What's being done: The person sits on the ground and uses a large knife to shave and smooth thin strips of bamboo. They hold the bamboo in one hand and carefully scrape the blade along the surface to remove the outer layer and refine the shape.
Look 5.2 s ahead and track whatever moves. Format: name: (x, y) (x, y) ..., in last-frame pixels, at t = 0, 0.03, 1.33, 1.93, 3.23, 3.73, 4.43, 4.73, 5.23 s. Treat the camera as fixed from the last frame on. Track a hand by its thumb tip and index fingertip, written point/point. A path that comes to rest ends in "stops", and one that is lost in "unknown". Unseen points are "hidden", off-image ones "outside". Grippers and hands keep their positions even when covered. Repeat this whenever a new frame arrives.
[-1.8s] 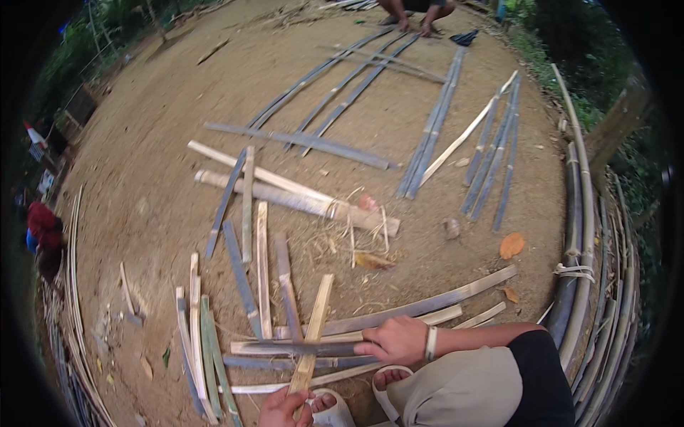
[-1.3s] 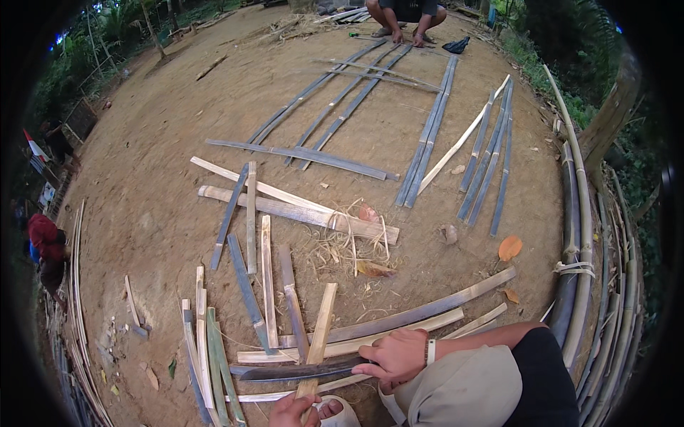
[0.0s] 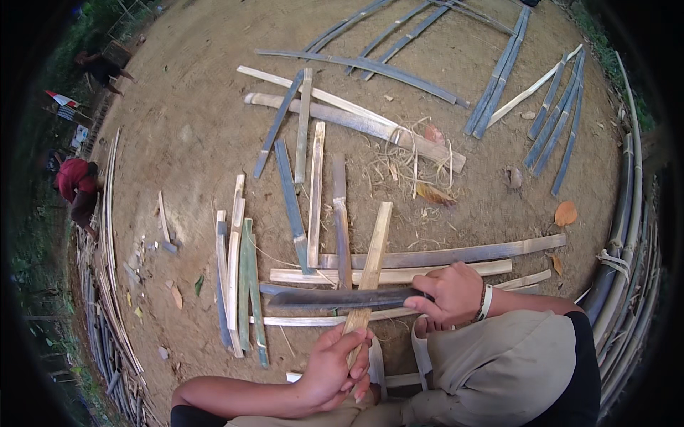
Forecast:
large knife with reddish handle: (363, 298) (362, 300) (394, 215) (409, 218) (381, 238) (384, 230) (394, 221) (410, 207) (420, 214)
short bamboo strip, dark outside and pale inside: (367, 290) (366, 288) (364, 281) (354, 282) (367, 285) stops
left hand: (360, 327)/(371, 336) (361, 326)/(371, 336) (352, 322)/(367, 332) (338, 321)/(353, 329) (362, 331)/(370, 339) (363, 334)/(371, 341) (360, 331)/(371, 339) stops
right hand: (409, 294)/(428, 287) (409, 294)/(427, 287) (421, 234)/(436, 244) (440, 229)/(455, 240) (419, 246)/(437, 248) (419, 245)/(437, 247) (428, 221)/(444, 228) (433, 217)/(448, 224) (446, 223)/(460, 232)

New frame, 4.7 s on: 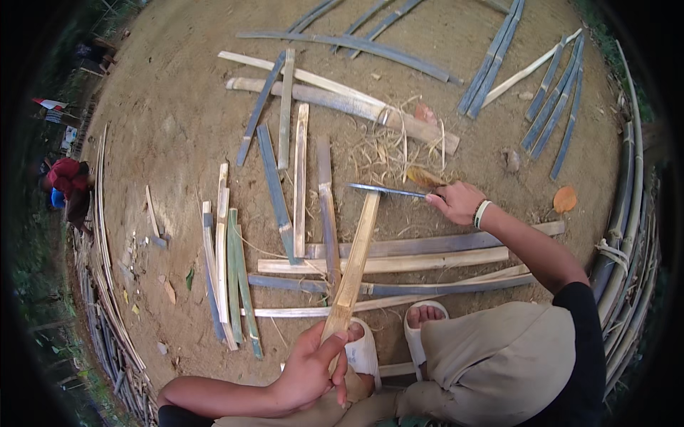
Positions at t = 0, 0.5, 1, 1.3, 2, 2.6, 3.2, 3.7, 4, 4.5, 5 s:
large knife with reddish handle: (400, 192) (410, 199) (411, 204) (417, 206) (435, 201) stops
short bamboo strip, dark outside and pale inside: (351, 278) (350, 277) (348, 273) (353, 269) (344, 274) (345, 271) (343, 270) (352, 272) (338, 261) (332, 269) (329, 263)
left hand: (344, 330)/(356, 338) (344, 329)/(355, 337) (329, 328)/(335, 347) (327, 321)/(334, 341) (316, 313)/(323, 350) (321, 315)/(323, 347) (306, 309)/(320, 337) (343, 353)/(334, 297) (302, 327)/(299, 305) (303, 332)/(293, 319) (294, 324)/(285, 334)
right hand: (424, 203)/(440, 209) (438, 209)/(453, 217) (435, 221)/(448, 227) (438, 224)/(452, 231) (461, 211)/(471, 212) (467, 202)/(474, 208) (467, 202)/(473, 208) (467, 203)/(473, 208) (464, 204)/(474, 209) (458, 211)/(473, 210) (457, 220)/(471, 209)

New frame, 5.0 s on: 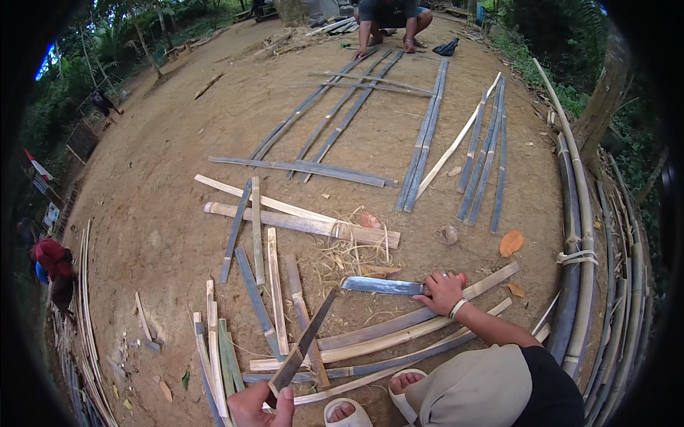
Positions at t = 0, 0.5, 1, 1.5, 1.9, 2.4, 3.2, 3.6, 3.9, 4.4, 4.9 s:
large knife with reddish handle: (395, 287) (392, 283) (279, 367) (281, 364) (287, 389) (288, 381) (319, 305) (328, 296) (339, 294) (332, 310) (311, 361)
short bamboo strip, dark outside and pale inside: (305, 344) (302, 339) (312, 349) (310, 347) (314, 351) (316, 352) (316, 351) (313, 352) (312, 348) (309, 355) (326, 351)
left hand: (286, 389)/(280, 399) (283, 381)/(291, 387) (310, 389)/(305, 397) (302, 395)/(311, 390) (307, 404)/(312, 398) (314, 406)/(319, 401) (313, 411)/(314, 401) (305, 411)/(305, 401) (298, 409)/(304, 400) (309, 413)/(296, 391) (334, 406)/(315, 404)
right hand: (416, 299)/(427, 285) (413, 300)/(424, 296) (347, 380)/(351, 363) (337, 375)/(347, 363) (346, 379)/(360, 368) (344, 372)/(360, 363) (348, 318)/(362, 321) (356, 305)/(370, 312) (360, 303)/(374, 310) (361, 316)/(375, 322) (360, 372)/(374, 361)

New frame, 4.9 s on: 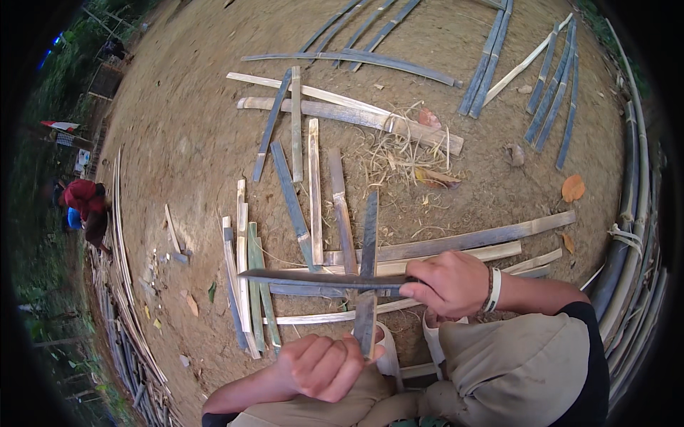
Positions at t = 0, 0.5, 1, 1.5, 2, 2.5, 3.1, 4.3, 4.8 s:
large knife with reddish handle: (347, 282) (343, 306) (345, 304) (354, 265) (391, 193) (390, 206) (348, 234) (378, 245) (381, 231)
short bamboo strip, dark outside and pale inside: (368, 272) (368, 278) (366, 279) (366, 280) (363, 278) (369, 277) (337, 259) (342, 296) (340, 293)
left hand: (365, 345)/(345, 341) (369, 346)/(344, 344) (369, 351)/(344, 350) (371, 353)/(345, 351) (365, 349)/(341, 345) (379, 346)/(354, 351) (260, 252)/(286, 238) (341, 309)/(331, 292) (335, 311)/(329, 295)
right hand: (403, 305)/(420, 290) (405, 314)/(421, 298) (405, 309)/(422, 297) (403, 266)/(418, 261) (416, 202)/(431, 210) (409, 240)/(412, 247) (397, 309)/(389, 281) (415, 270)/(418, 261) (414, 255)/(417, 246)

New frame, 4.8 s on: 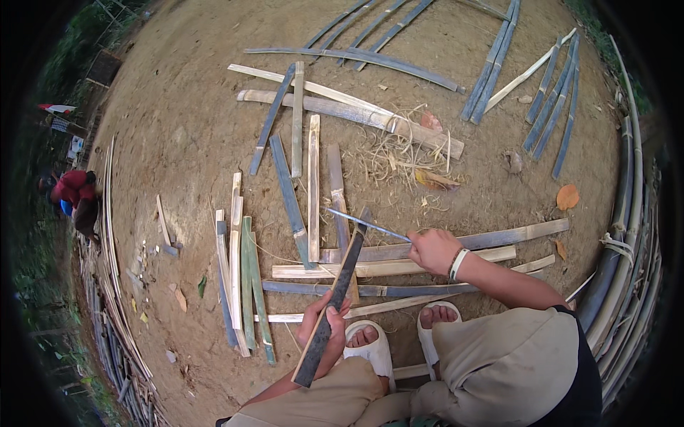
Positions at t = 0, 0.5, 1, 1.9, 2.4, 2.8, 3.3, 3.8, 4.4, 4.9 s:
large knife with reddish handle: (379, 230) (393, 219) (391, 224) (375, 235) (393, 217) (366, 250) (358, 254) (360, 254) (354, 270) (352, 266)
short bamboo strip, dark outside and pale inside: (339, 290) (336, 286) (330, 288) (329, 290) (316, 282) (313, 283) (313, 288) stops
left hand: (333, 308)/(327, 292) (329, 305)/(323, 290) (338, 307)/(320, 290) (333, 300)/(322, 296) (319, 293)/(309, 291) (308, 293)/(310, 303) (310, 296)/(315, 308) (304, 291)/(314, 302) (299, 293)/(316, 306) (295, 294)/(317, 306)
right hand: (412, 255)/(415, 246) (420, 239)/(424, 231) (420, 251)/(423, 245) (416, 252)/(419, 245) (423, 232)/(426, 225) (407, 269)/(411, 261) (401, 271)/(405, 262) (402, 274)/(406, 265) (397, 283)/(401, 272) (397, 275)/(402, 265)

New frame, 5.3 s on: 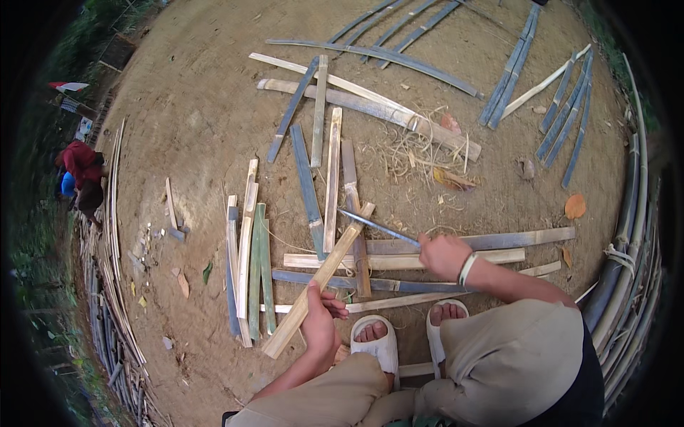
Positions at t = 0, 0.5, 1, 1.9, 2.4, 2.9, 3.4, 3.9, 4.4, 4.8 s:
large knife with reddish handle: (389, 232) (403, 221) (396, 226) (400, 219) (410, 216) (442, 209) (448, 185) (437, 207) (436, 174) (422, 181)
short bamboo strip, dark outside and pale inside: (322, 278) (319, 275) (320, 275) (321, 266) (330, 265) (286, 232) (382, 180) (413, 199) (404, 210) (397, 242)
left hand: (309, 282)/(330, 295) (307, 279)/(329, 291) (308, 279)/(326, 292) (309, 277)/(326, 285) (329, 275)/(310, 259) (257, 247)/(270, 240) (379, 229)/(385, 203) (410, 254)/(411, 244) (391, 250)/(416, 235) (371, 256)/(388, 240)
right hand: (422, 256)/(426, 250) (432, 246)/(435, 238) (432, 247)/(434, 238) (429, 239)/(430, 233) (431, 238)/(433, 236) (453, 240)/(461, 240) (455, 217)/(452, 227) (426, 246)/(434, 237) (433, 238)/(426, 228) (418, 265)/(413, 234)

